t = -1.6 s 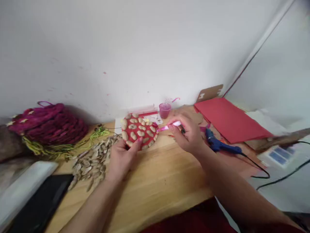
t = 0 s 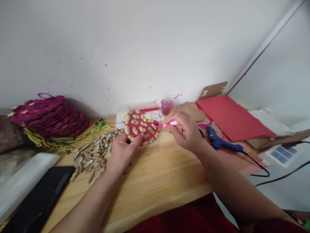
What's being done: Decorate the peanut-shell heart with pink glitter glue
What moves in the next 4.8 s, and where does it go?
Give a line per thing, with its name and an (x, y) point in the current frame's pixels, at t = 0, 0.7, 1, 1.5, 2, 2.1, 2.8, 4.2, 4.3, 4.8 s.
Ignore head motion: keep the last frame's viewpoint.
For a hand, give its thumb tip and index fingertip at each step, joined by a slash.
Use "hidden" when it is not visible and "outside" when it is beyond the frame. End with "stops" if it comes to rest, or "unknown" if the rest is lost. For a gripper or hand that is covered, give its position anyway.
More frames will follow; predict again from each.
pink and white glitter glue brush: (168, 125) (167, 124) (167, 126) (165, 129) (165, 129) (165, 130) (170, 122) (176, 118) (178, 116) (180, 116)
left hand: (145, 134)/(140, 141) (145, 136)/(139, 144) (145, 135)/(139, 144) (144, 134)/(139, 143) (144, 134)/(138, 143) (143, 134)/(137, 142) (142, 132)/(133, 138) (142, 132)/(132, 139) (141, 132)/(133, 138) (144, 134)/(136, 138)
right hand: (168, 124)/(166, 126) (167, 124)/(167, 125) (166, 125)/(166, 127) (164, 129)/(164, 131) (164, 129)/(163, 131) (164, 129)/(164, 131) (171, 121)/(169, 122) (182, 112)/(179, 115) (184, 111)/(181, 114) (190, 107)/(184, 112)

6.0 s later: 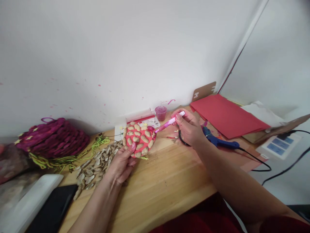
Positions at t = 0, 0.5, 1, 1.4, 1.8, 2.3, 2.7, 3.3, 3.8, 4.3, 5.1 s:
red peanut-shell heart: (139, 138) (136, 136) (133, 136) (134, 135) (133, 135) (134, 135) stops

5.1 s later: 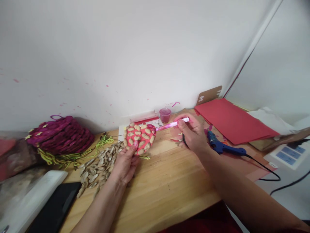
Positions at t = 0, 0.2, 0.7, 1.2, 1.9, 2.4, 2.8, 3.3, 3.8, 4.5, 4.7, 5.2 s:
pink and white glitter glue brush: (172, 124) (171, 127) (171, 127) (169, 128) (167, 132) (166, 132) (167, 130) (165, 134) (165, 134) (170, 127) (175, 108) (167, 109)
left hand: (143, 145)/(134, 150) (144, 145)/(133, 149) (143, 144)/(133, 151) (143, 142)/(133, 151) (142, 141)/(135, 145) (142, 143)/(135, 142) (144, 141)/(136, 143) (143, 142)/(138, 142) unknown
right hand: (179, 120)/(176, 122) (177, 121)/(176, 125) (175, 124)/(173, 126) (174, 125)/(172, 126) (170, 128)/(169, 129) (169, 131)/(167, 132) (172, 126)/(170, 127) (167, 133)/(165, 134) (168, 131)/(166, 132) (172, 125)/(170, 126) (174, 106)/(173, 107) (163, 109)/(166, 110)

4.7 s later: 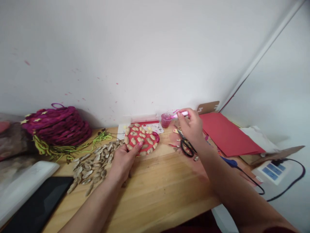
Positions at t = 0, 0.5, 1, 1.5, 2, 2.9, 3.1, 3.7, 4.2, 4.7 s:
pink and white glitter glue brush: (178, 115) (168, 115) (172, 114) (171, 132) (168, 134) (168, 134) (168, 136) (168, 136) (168, 137) (165, 139)
left hand: (145, 143)/(140, 147) (147, 145)/(137, 150) (146, 143)/(137, 149) (146, 143)/(139, 152) (149, 146)/(144, 149) stops
right hand: (178, 113)/(177, 113) (165, 114)/(167, 115) (170, 112)/(171, 114) (175, 128)/(173, 129) (170, 132)/(168, 134) (170, 133)/(168, 134) (169, 134)/(167, 135) (169, 134)/(167, 135) (168, 136)/(166, 137) (165, 138)/(164, 140)

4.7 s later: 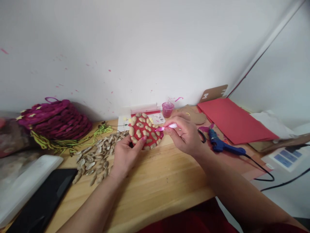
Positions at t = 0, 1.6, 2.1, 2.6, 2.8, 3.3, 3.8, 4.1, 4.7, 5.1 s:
pink and white glitter glue brush: (166, 128) (162, 135) stops
left hand: (147, 137)/(144, 142) (145, 139)/(139, 147) unknown
right hand: (166, 127)/(165, 129) (160, 135)/(161, 137) (161, 133)/(161, 136) stops

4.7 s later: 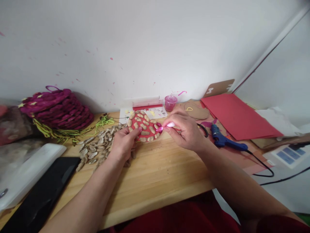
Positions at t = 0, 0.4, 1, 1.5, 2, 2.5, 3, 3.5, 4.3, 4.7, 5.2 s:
red peanut-shell heart: (144, 127) (144, 127) (144, 126) (147, 125) (150, 125) (148, 123) stops
pink and white glitter glue brush: (167, 127) (167, 127) (170, 123) (173, 122) (178, 118) (181, 116) (180, 118) (181, 117) (179, 116) (177, 118) (179, 115)
right hand: (166, 126)/(164, 129) (166, 126)/(164, 129) (169, 122)/(168, 125) (174, 119)/(173, 122) (178, 115)/(177, 118) (181, 115)/(180, 117) (180, 117)/(178, 118) (180, 117)/(178, 118) (179, 117)/(177, 118) (177, 118)/(176, 119) (180, 114)/(178, 116)

